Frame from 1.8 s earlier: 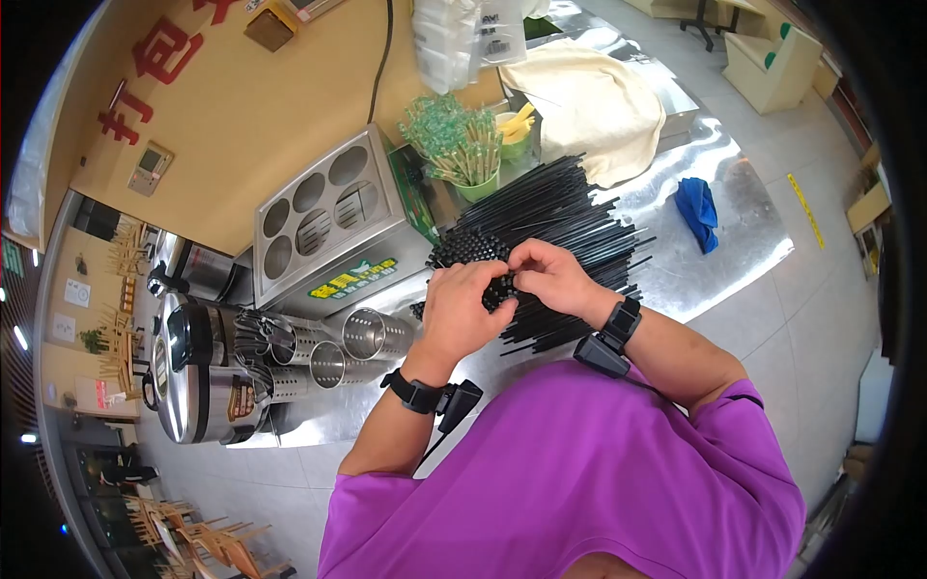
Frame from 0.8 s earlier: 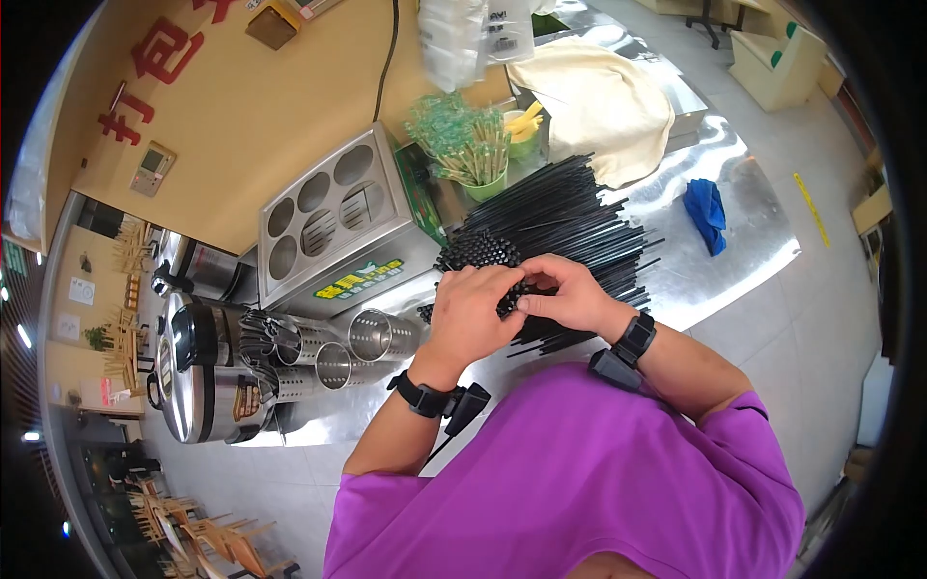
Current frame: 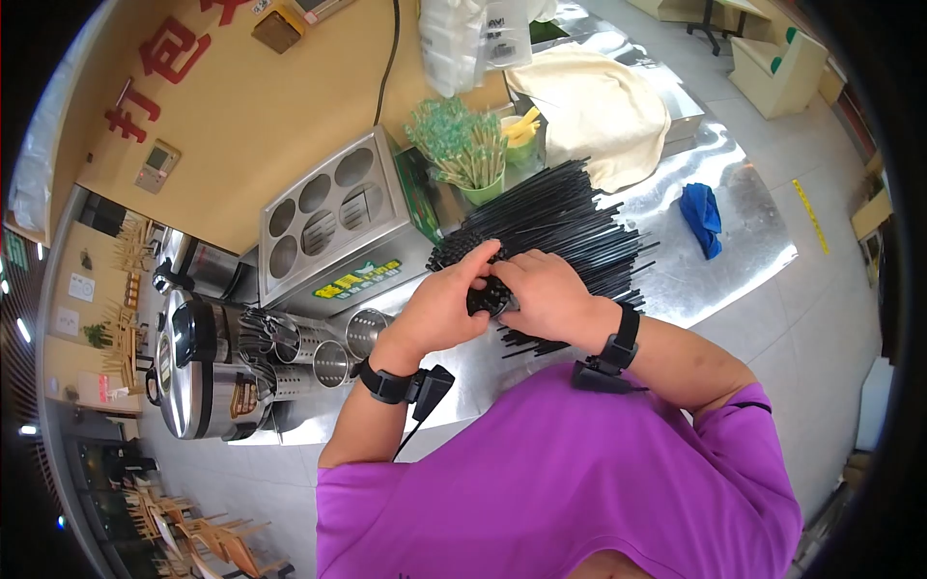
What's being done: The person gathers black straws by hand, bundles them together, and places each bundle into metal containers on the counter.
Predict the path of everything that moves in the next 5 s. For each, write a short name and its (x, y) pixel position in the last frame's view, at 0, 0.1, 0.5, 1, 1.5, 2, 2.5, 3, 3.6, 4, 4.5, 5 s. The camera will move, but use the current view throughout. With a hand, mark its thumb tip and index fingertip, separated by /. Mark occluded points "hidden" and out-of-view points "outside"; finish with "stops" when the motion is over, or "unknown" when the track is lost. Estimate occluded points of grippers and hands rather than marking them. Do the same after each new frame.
large bundle of black straws: (478, 275) (479, 277) (471, 279) (466, 289) (464, 291) (451, 283) (455, 278) stops
left hand: (480, 316)/(496, 247) (475, 318)/(497, 247) (453, 288)/(484, 253) (452, 280)/(475, 245) (457, 273)/(475, 244) (418, 278)/(420, 247) (432, 288)/(431, 278) (420, 267)/(423, 269) (424, 266)/(419, 261) (429, 265)/(420, 260) (429, 274)/(420, 261) (429, 272)/(427, 261)
right hand: (508, 311)/(501, 279) (505, 310)/(501, 282) (480, 321)/(494, 275) (481, 319)/(488, 271) (480, 321)/(462, 281) (482, 319)/(469, 286) stops

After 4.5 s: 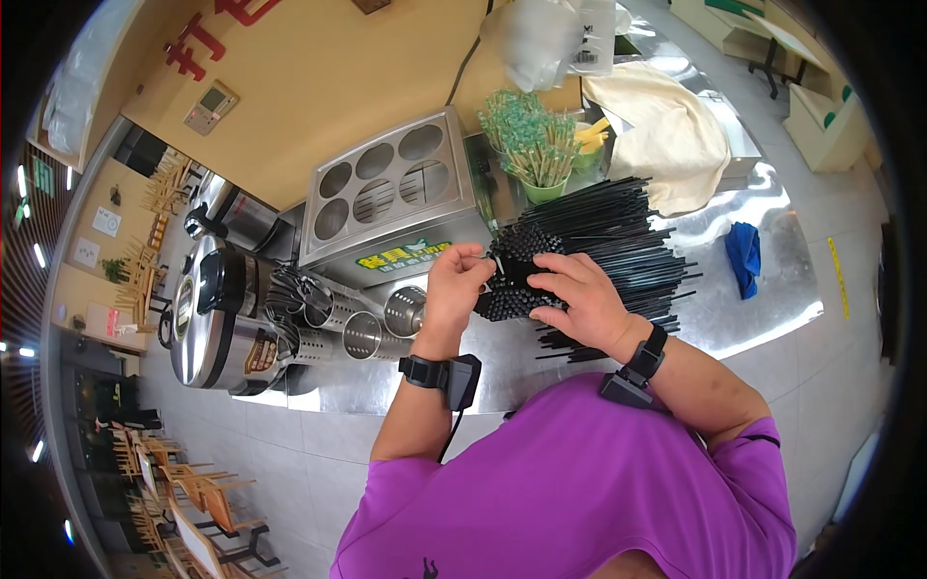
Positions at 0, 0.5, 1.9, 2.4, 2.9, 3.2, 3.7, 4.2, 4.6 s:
left hand: (490, 262)/(482, 247) (490, 261)/(488, 249) (482, 254)/(487, 255) (482, 257)/(490, 252) (481, 259)/(491, 253) (484, 259)/(492, 251) (500, 265)/(498, 262) (516, 276)/(514, 254) (523, 288)/(517, 260)

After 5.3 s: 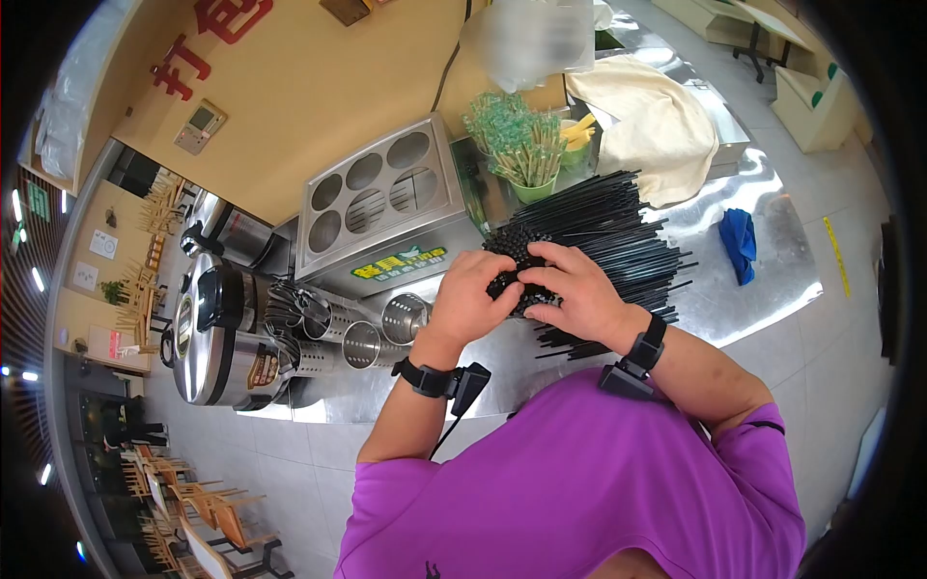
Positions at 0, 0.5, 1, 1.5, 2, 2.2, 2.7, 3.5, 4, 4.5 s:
large bundle of black straws: (517, 266) (518, 267) (520, 266) (525, 265) (527, 264) (528, 264) (521, 270) (428, 343) (362, 395) (292, 396)
left hand: (516, 288)/(511, 267) (522, 299)/(513, 270) (533, 304)/(518, 269) (534, 302)/(515, 282) (529, 297)/(512, 274) (512, 292)/(486, 261) (534, 332)/(487, 241) (459, 381)/(415, 310) (412, 418)/(374, 375) (331, 400)/(316, 392)
right hand: (535, 313)/(527, 277) (535, 311)/(527, 277) (535, 310)/(531, 278) (554, 308)/(561, 240) (575, 302)/(584, 254) (618, 301)/(630, 267) (563, 326)/(569, 229) (462, 388)/(437, 295) (399, 426)/(360, 356) (323, 415)/(308, 359)

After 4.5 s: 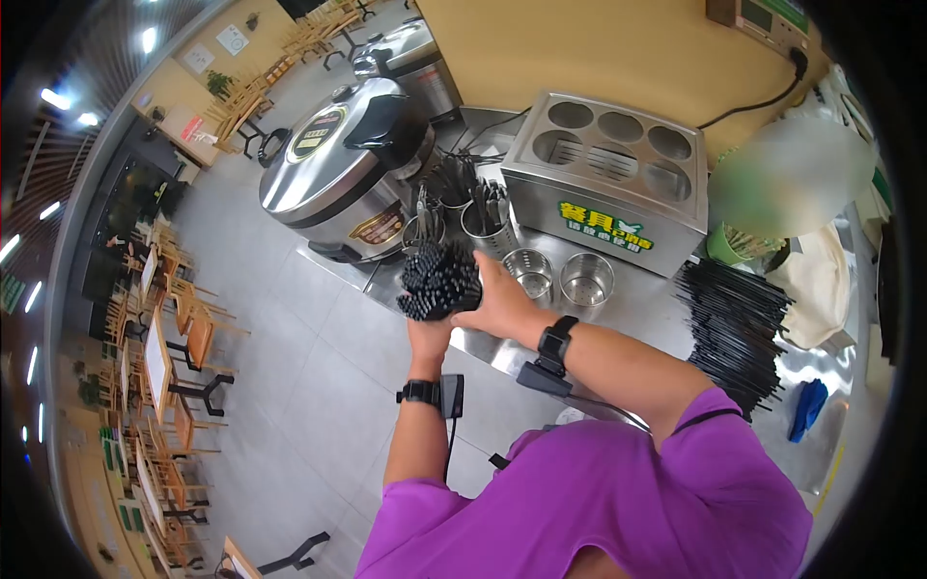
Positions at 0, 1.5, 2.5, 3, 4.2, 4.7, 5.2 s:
large bundle of black straws: (439, 281) (438, 254) stops
handful of black straws: hidden (728, 409) (754, 361) (793, 355) (605, 230) (577, 230) (595, 278)
left hand: (462, 308)/(447, 289) (684, 413)/(705, 378) (717, 386)/(717, 368) (741, 427)/(751, 415) (640, 266)/(636, 232) (608, 253)/(600, 231) (618, 299)/(608, 261)
right hand: (458, 322)/(479, 254) (735, 441)/(735, 434) (733, 439)/(734, 421) (795, 372)/(784, 327) (583, 281)/(585, 234) (559, 275)/(565, 234) (575, 306)/(579, 276)

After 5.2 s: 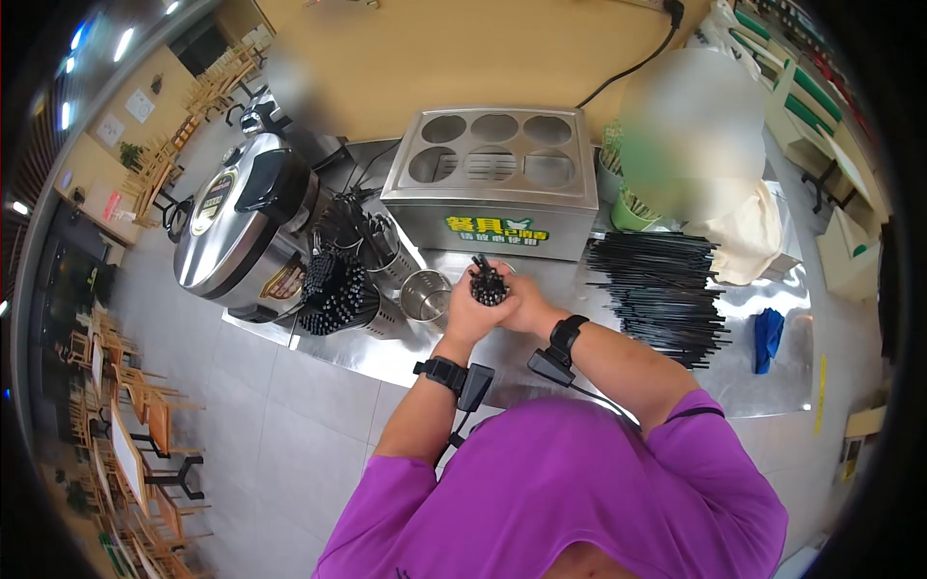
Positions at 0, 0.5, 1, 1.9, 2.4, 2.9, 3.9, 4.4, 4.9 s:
perforated metal container: (498, 297) (515, 298) (531, 306) stops
handful of black straws: (488, 284) (549, 311) (568, 325) stops
handful of black straws: hidden hidden hidden hidden (664, 349) (673, 360) (692, 323) (732, 324) (745, 323)
left hand: (515, 297)/(497, 263) (563, 334)/(557, 295) (560, 345)/(566, 293) (601, 401)/(594, 382) (636, 367)/(655, 332) (637, 352)/(654, 331) (653, 334)/(658, 314) (721, 382)/(727, 367) (713, 413)/(716, 399)
right hand: (478, 314)/(476, 285) (542, 333)/(547, 294) (618, 355)/(634, 299) (694, 363)/(698, 332) (673, 371)/(680, 343) (699, 376)/(711, 379) (705, 376)/(707, 370) (735, 317)/(724, 290) (759, 368)/(740, 298)

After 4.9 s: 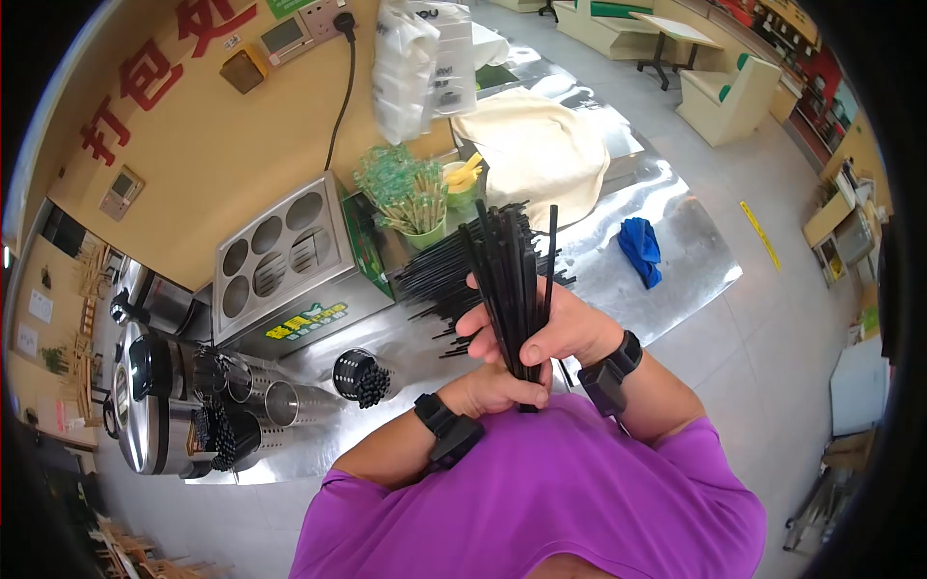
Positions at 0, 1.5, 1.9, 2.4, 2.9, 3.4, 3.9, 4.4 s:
perforated metal container: (356, 373) (356, 373) (356, 373) (356, 373) (366, 382) (377, 391) hidden hidden
handful of black straws: (371, 382) (371, 382) (371, 382) (365, 387) (350, 378) (348, 360) (355, 366) (382, 371)
handful of black straws: (513, 301) (316, 357) (340, 388) (345, 387) (336, 379) (337, 360) (343, 364) (359, 364)
left hand: (544, 399)/(546, 381) (356, 373)/(335, 348) (364, 399)/(339, 365) (387, 403)/(339, 360) (374, 388)/(346, 361) (376, 376)/(348, 355) (386, 382)/(359, 356) (388, 399)/(352, 363)
right hand: (520, 359)/(473, 290) (316, 382)/(307, 363) (362, 411)/(322, 354) (381, 432)/(344, 356) (343, 412)/(335, 357) (336, 397)/(343, 344) (345, 410)/(346, 336) (423, 402)/(417, 330)

